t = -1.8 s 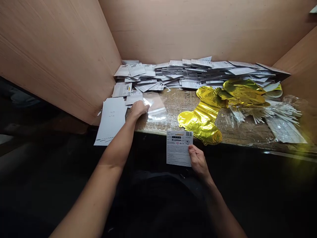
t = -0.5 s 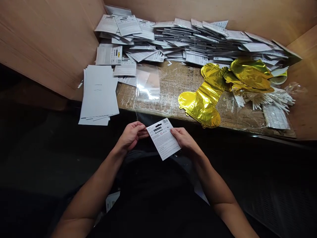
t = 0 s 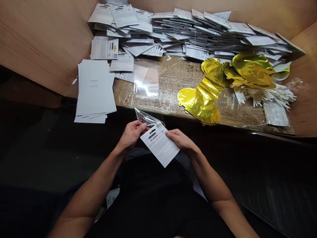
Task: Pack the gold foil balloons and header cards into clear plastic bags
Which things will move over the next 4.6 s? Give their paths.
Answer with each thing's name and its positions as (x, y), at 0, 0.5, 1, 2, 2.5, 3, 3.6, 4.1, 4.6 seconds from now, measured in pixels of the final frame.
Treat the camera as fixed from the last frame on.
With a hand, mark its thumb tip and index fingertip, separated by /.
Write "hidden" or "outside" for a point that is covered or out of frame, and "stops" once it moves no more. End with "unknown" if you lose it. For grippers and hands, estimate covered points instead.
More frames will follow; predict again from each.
white printed header card: (160, 145) (164, 136) (165, 135) (168, 132) (166, 134) (166, 135) (166, 137) (169, 138) (169, 135)
clear plastic bag: (149, 121) (157, 125) (161, 124) (168, 123) (166, 125) (166, 127) (167, 133) stops
left hand: (149, 124)/(145, 128) (155, 128)/(151, 127) (156, 124)/(152, 126) (159, 119)/(158, 124) (159, 115)/(156, 115) (158, 122)/(153, 119) (160, 126)/(154, 121) (161, 125)/(158, 121) (168, 122)/(167, 119)
right hand: (164, 133)/(160, 141) (172, 130)/(173, 139) (174, 129)/(173, 139) (179, 127)/(177, 123) (178, 129)/(178, 118) (178, 127)/(172, 124) (175, 127)/(175, 131) (178, 127)/(174, 129) (181, 124)/(179, 129)

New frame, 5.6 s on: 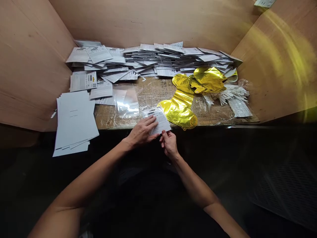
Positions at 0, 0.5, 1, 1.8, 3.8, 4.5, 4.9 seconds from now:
white printed header card: (158, 121) (156, 113) (154, 104) (154, 114) hidden hidden hidden
clear plastic bag: (158, 121) (157, 115) (154, 106) (154, 114) hidden hidden hidden
gold foil balloon: (209, 79) (209, 79) (209, 79) (209, 79) (209, 75) (157, 111) (165, 111)
left hand: (158, 135)/(160, 125) (157, 122)/(158, 120) (152, 112)/(156, 113) (149, 125)/(152, 127) (150, 119)/(151, 121) (151, 130)/(157, 128) (157, 113)/(157, 109)
right hand: (162, 129)/(162, 135) (162, 127)/(161, 132) (156, 122)/(153, 123) (165, 134)/(164, 128) (213, 69)/(215, 68) (165, 132)/(163, 133) (171, 112)/(173, 117)

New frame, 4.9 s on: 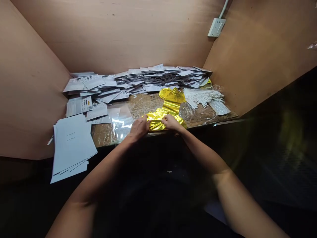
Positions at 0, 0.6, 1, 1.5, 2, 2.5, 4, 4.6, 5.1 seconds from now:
gold foil balloon: (157, 120) (157, 121) (149, 121) (158, 154) (153, 143) (154, 154) hidden hidden hidden
white printed header card: (73, 142) (73, 142) (73, 142) (73, 142) (73, 142) (73, 142) (154, 163) (153, 141) (151, 138)
left hand: (151, 124)/(150, 121) (151, 124)/(149, 128) (151, 127)/(151, 130) (147, 144)/(149, 145) (154, 145)/(150, 137) (146, 150)/(150, 147) (142, 147)/(142, 147) (156, 134)/(150, 130) (147, 133)/(146, 131)
right hand: (163, 121)/(165, 125) (161, 124)/(162, 125) (154, 124)/(160, 126) (155, 139)/(156, 141) (156, 143)/(154, 141) (152, 149)/(154, 150) unknown

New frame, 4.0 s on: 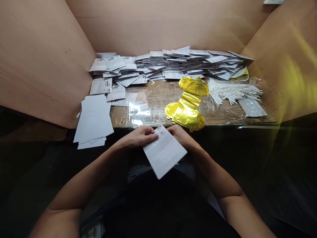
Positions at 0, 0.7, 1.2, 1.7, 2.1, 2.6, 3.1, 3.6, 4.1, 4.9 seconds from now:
white printed header card: (164, 152) (167, 130) (165, 127) (159, 131) (165, 134) (164, 137) (161, 157) (161, 146) (159, 141) (161, 134)
thin white straw: hidden hidden (232, 101) (227, 101) (177, 136) hidden hidden hidden hidden hidden
clear plastic bag: (139, 109) (139, 109) (139, 109) (139, 109) (139, 109) (139, 110) (139, 116) (152, 133) (157, 136) (160, 130)
left hand: (155, 134)/(155, 133) (170, 124)/(164, 119) (162, 121)/(160, 119) (159, 124)/(157, 122) (162, 126)/(161, 124) (150, 123)/(147, 121) (139, 115)/(135, 117) (147, 126)/(151, 126) (155, 133)/(153, 131) (155, 123)/(154, 122)

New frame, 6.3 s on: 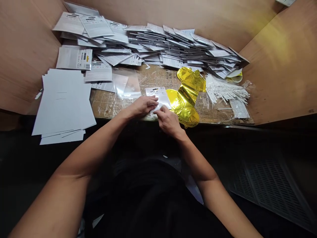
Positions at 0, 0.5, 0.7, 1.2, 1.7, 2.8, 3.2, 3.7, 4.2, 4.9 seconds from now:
white printed header card: (158, 100) (157, 99) (158, 102) (157, 99) (157, 100) (157, 109) (156, 106) hidden hidden hidden
clear plastic bag: (158, 102) (157, 100) (158, 104) (157, 100) (157, 101) (157, 110) (156, 106) hidden hidden hidden
gold foil balloon: (187, 97) (187, 97) (187, 97) (187, 97) (187, 97) (187, 97) (187, 97) (183, 99) (185, 96) (199, 76)
left hand: (157, 108)/(160, 108) (156, 108)/(160, 109) (156, 112)/(158, 115) (154, 108)/(158, 108) (155, 107)/(159, 108) (155, 122)/(154, 121) (152, 116)/(158, 111) (152, 111)/(154, 111) (190, 85)/(185, 81) (208, 36)/(208, 37)
right hand: (158, 116)/(154, 116) (155, 115)/(154, 117) (164, 116)/(161, 116) (154, 116)/(152, 117) (157, 116)/(152, 117) (163, 119)/(164, 122) (158, 107)/(160, 109) (192, 86)/(201, 86) (200, 86)/(204, 93) (231, 40)/(228, 41)

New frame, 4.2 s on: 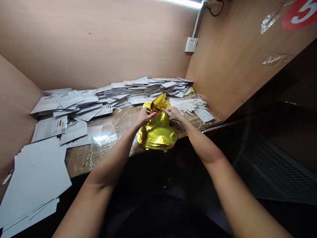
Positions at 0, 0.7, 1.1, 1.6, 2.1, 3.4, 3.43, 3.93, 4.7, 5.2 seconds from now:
gold foil balloon: (158, 122) (158, 105) (146, 114) (139, 136) (136, 144) (132, 172) (133, 173) (139, 174) (136, 171) (108, 176)
white printed header card: (35, 180) (35, 180) (35, 180) (35, 180) (35, 180) (35, 180) (35, 180) (35, 180) (40, 175) (8, 167)
left hand: (155, 114)/(151, 112) (148, 84)/(148, 84) (139, 113)/(141, 115) (129, 146)/(130, 146) (133, 156)/(138, 154) (117, 171)/(121, 167) (120, 171)/(121, 166) (125, 175)/(126, 175) (61, 167)/(47, 167) (23, 175)/(18, 174)
right hand: (164, 111)/(169, 115) (164, 81)/(163, 82) (157, 113)/(155, 115) (146, 139)/(148, 142) (141, 152)/(142, 151) (127, 157)/(129, 158) (127, 157)/(128, 157) (134, 170)/(133, 172) (126, 169)/(133, 170) (103, 170)/(110, 170)

